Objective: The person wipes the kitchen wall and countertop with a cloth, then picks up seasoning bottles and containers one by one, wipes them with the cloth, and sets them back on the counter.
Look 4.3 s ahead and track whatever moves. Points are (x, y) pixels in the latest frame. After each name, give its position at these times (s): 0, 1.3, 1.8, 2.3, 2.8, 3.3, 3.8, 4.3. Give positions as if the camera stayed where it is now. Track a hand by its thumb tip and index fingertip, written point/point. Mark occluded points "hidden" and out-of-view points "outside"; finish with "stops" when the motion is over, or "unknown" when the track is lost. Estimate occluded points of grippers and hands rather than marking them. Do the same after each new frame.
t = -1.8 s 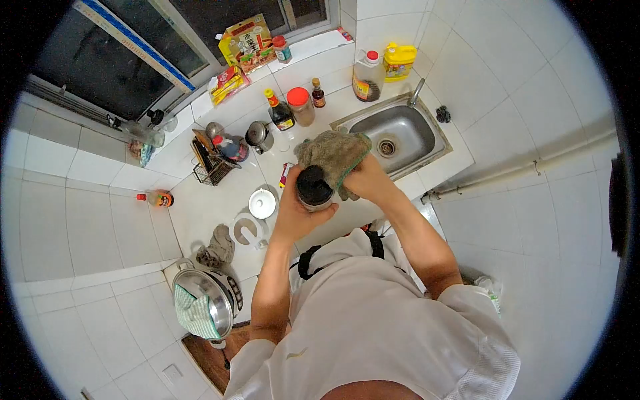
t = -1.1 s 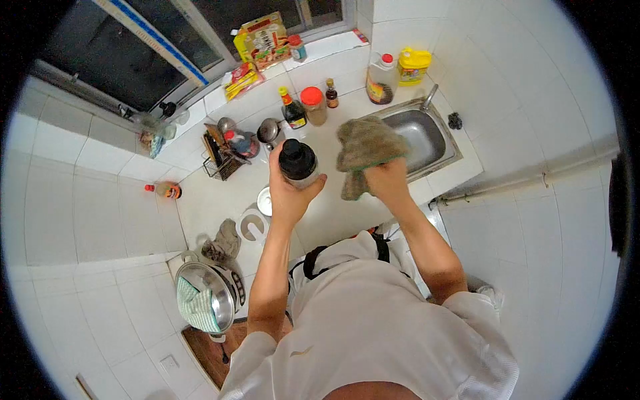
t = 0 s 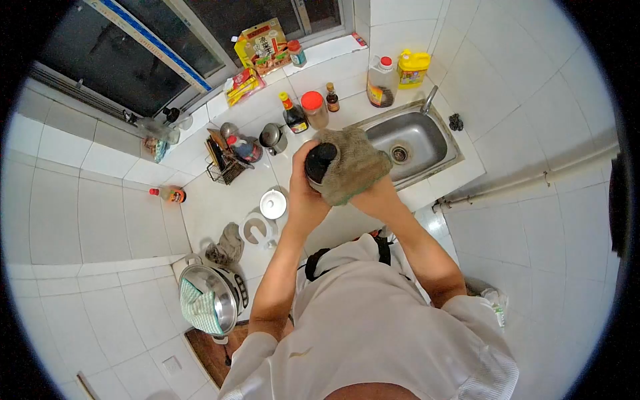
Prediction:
clear seasoning bottle with black collar: (319, 170) (337, 175) (329, 173) (322, 170) (339, 183) (333, 204) (341, 223) (332, 205)
black bottle lid with knob: (323, 156) (347, 150) (335, 157) (326, 154) (351, 173) (355, 196) (356, 226) (346, 199)
gray-brown cloth with green edging: (353, 164) (372, 169) (372, 167) (365, 160) (367, 153) (375, 157) (348, 192) (352, 176)
left hand: (347, 181)/(316, 142) (350, 200)/(325, 153) (349, 188)/(319, 150) (334, 179)/(305, 150) (348, 194)/(331, 160) (338, 221)/(339, 181) (343, 241)/(343, 212) (331, 229)/(332, 188)
right hand: (336, 182)/(336, 158) (358, 177)/(360, 158) (350, 179)/(352, 153) (353, 172)/(352, 161) (358, 161)/(352, 151) (370, 160)/(364, 147) (357, 207)/(343, 194) (351, 186)/(338, 175)

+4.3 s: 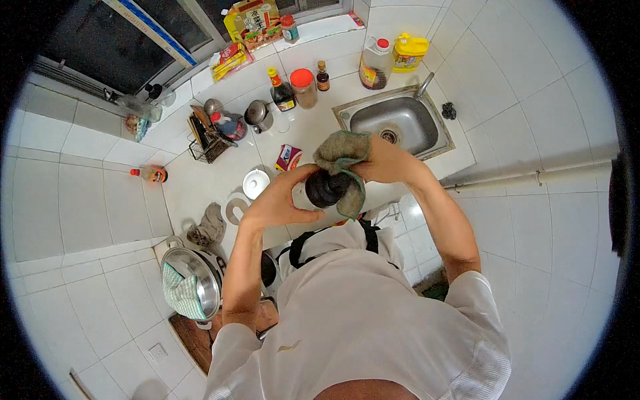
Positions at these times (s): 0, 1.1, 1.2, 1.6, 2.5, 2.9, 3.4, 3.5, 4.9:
clear seasoning bottle with black collar: (321, 190) (284, 165) (275, 164) (285, 169) (299, 188) (292, 188) (308, 210) (309, 210) (294, 187)
black bottle lid with knob: (336, 184) (278, 137) (258, 140) (270, 170) (312, 187) (299, 187) (332, 214) (333, 213) (296, 168)
gray-brown cloth with green edging: (344, 160) (335, 166) (351, 154) (355, 145) (337, 155) (352, 151) (318, 174) (317, 174) (334, 160)
left hand: (319, 216)/(321, 171) (303, 178)/(290, 140) (295, 178)/(279, 135) (305, 198)/(288, 143) (312, 204)/(309, 158) (309, 202)/(306, 162) (311, 227)/(322, 186) (313, 226)/(322, 186) (311, 202)/(297, 157)
right hand: (343, 171)/(329, 158) (331, 170)/(324, 146) (343, 157)/(341, 137) (340, 155)/(335, 134) (323, 170)/(317, 154) (338, 163)/(333, 145) (329, 197)/(315, 177) (329, 196)/(317, 177) (325, 174)/(319, 152)

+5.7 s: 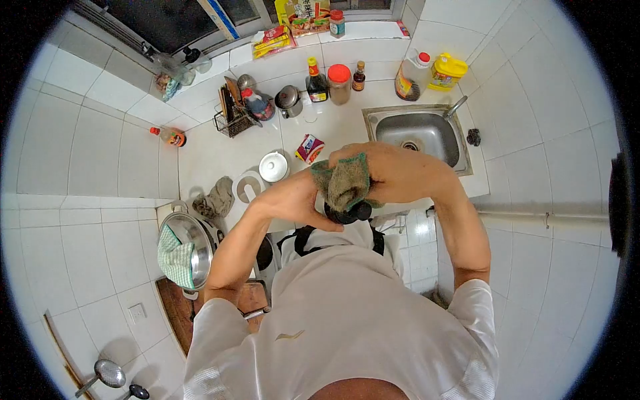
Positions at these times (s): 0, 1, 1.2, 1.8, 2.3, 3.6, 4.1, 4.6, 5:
clear seasoning bottle with black collar: (335, 209) (320, 190) (318, 175) (294, 149) (306, 161) (278, 164) (265, 182) (267, 183) (289, 172)
black bottle lid with knob: (358, 211) (322, 155) (320, 140) (298, 135) hidden (338, 163) (338, 163) (343, 163) (323, 134)
gray-brown cloth with green edging: (344, 181) (329, 139) (342, 131) (366, 128) (343, 145) (371, 187) (361, 193) stops
left hand: (339, 226)/(348, 189) (324, 200)/(330, 159) (329, 175)/(327, 143) (321, 161)/(301, 119) (322, 173)/(314, 133) (298, 178)/(284, 144) (283, 193)/(267, 164) (285, 193)/(269, 166) (307, 181)/(291, 154)
right hand: (356, 195)/(337, 182) (333, 153)/(342, 175) (334, 148)/(340, 158) (371, 132)/(360, 127) (332, 151)/(331, 141) (371, 174)/(372, 177) (341, 162)/(350, 157) (345, 168)/(351, 162) (339, 141)/(337, 131)

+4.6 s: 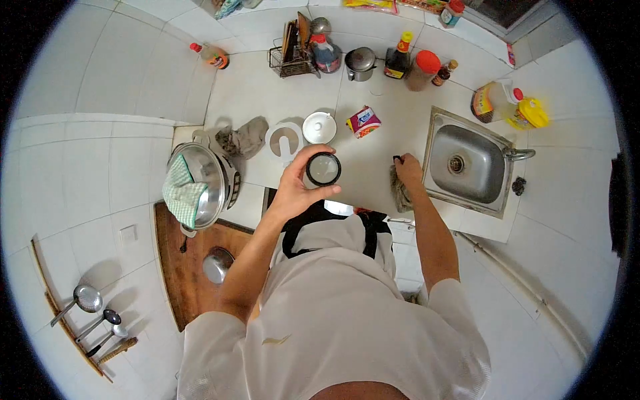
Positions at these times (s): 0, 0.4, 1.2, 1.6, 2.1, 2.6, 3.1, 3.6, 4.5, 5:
clear seasoning bottle with black collar: (322, 170) (351, 167) (390, 167) (399, 161) (407, 167) (400, 176) (392, 180) (382, 194) (301, 74) outside
black bottle lid with knob: (398, 160) (417, 155) (416, 185) (401, 193) (396, 198) (395, 216) (375, 226) (365, 237) (286, 63) outside
left hand: (339, 190)/(331, 151) (368, 186)/(362, 148) (402, 189)/(400, 144) (409, 184)/(405, 134) (420, 193)/(415, 141) (410, 215)/(418, 171) (403, 208)/(407, 162) (390, 215)/(399, 176) (325, 89)/(305, 53) outside
right hand: (395, 161)/(402, 157) (417, 154)/(418, 139) (430, 164)/(430, 134) (427, 167)/(432, 141) (428, 172)/(435, 144) (423, 190)/(427, 165) (414, 200)/(417, 177) (400, 213)/(405, 192) (413, 188)/(417, 177) (412, 207)/(420, 199)

